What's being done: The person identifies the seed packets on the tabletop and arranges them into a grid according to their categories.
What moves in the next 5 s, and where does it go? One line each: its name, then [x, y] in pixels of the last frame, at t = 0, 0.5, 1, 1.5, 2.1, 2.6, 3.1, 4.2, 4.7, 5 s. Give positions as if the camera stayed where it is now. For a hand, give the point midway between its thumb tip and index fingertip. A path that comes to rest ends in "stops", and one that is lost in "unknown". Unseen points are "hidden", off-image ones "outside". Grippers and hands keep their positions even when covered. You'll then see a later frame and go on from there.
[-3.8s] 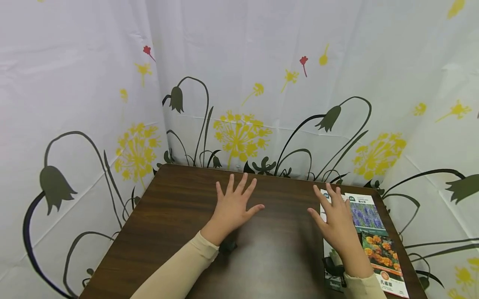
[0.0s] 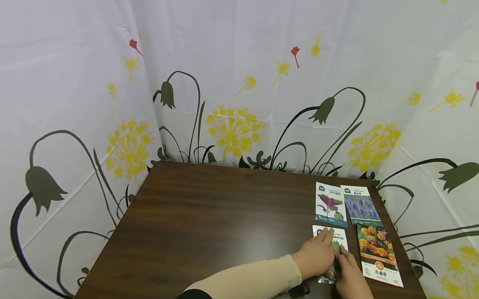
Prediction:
seed packet with green sunflower picture: [332, 255] [324, 255] [320, 254] [313, 252] [306, 246] [294, 239] [286, 231] [266, 214] [257, 205] [253, 200]
left hand: [322, 260] [316, 261] [312, 259] [307, 253] [302, 250] [291, 240] [283, 232] [264, 214] [256, 207] [251, 203]
right hand: [327, 264] [320, 262] [316, 261] [311, 256] [302, 252] [291, 245] [282, 237] [263, 217] [251, 210] [248, 205]

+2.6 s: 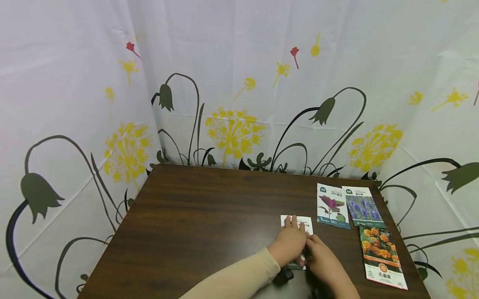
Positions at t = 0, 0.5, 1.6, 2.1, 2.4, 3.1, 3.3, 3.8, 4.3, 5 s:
seed packet with green sunflower picture: [296, 242] [288, 234] [267, 217] [258, 208] [254, 203] [249, 196] stops
left hand: [293, 242] [284, 235] [265, 216] [256, 210] [252, 206] [247, 197] stops
right hand: [294, 248] [284, 239] [264, 220] [252, 213] [249, 208] [240, 199] [240, 198] [240, 202] [251, 206] [285, 197]

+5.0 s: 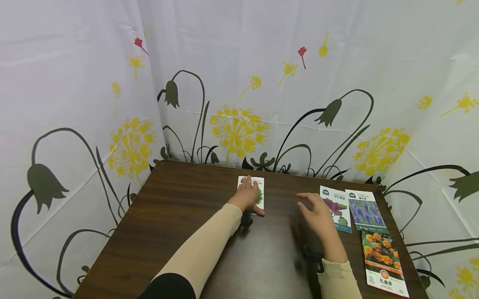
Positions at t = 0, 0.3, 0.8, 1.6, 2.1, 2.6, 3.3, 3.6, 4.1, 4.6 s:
seed packet with magenta flower picture: [335, 208] [335, 208] [335, 208] [334, 208] [334, 206] [323, 205] [302, 202] [297, 201] [292, 201] [291, 201]
right hand: [287, 198] [304, 197] [321, 202] [320, 209] [317, 214] [307, 213] [286, 209] [283, 209] [277, 210] [276, 209]

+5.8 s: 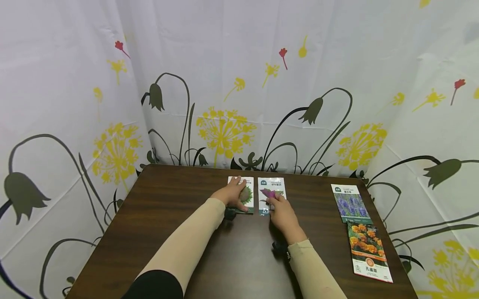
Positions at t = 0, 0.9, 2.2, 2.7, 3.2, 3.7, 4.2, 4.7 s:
seed packet with lavender picture: [351, 203] [351, 203] [351, 203] [352, 204] [350, 201] [345, 200] [339, 199] [331, 198]
right hand: [259, 204] [259, 212] [308, 211] [325, 206] [336, 201] [331, 201] [323, 200] [314, 199]

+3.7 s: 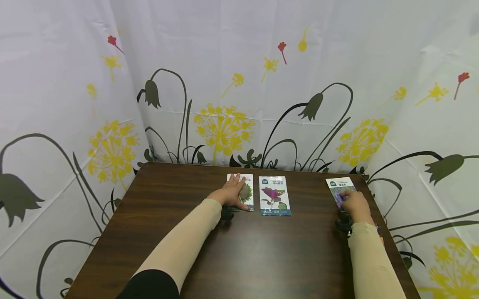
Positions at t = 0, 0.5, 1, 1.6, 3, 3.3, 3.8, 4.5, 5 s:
seed packet with lavender picture: [345, 197] [339, 196] [331, 195] [325, 197] [319, 206] [317, 210] [316, 215] [312, 226] [308, 231]
right hand: [331, 198] [323, 197] [314, 196] [307, 197] [300, 205] [299, 209] [297, 214] [294, 225] [290, 230]

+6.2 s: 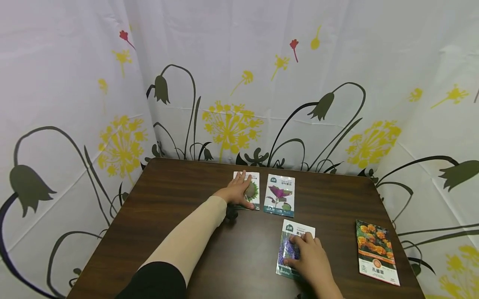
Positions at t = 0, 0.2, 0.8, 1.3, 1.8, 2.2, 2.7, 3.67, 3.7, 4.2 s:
seed packet with lavender picture: [296, 249] [290, 250] [264, 245] [256, 248] [248, 250] [246, 251] [245, 250] [242, 246] stops
right hand: [277, 249] [270, 250] [247, 245] [244, 245] [239, 248] [238, 250] [235, 252] [234, 256] [234, 256] [247, 242]

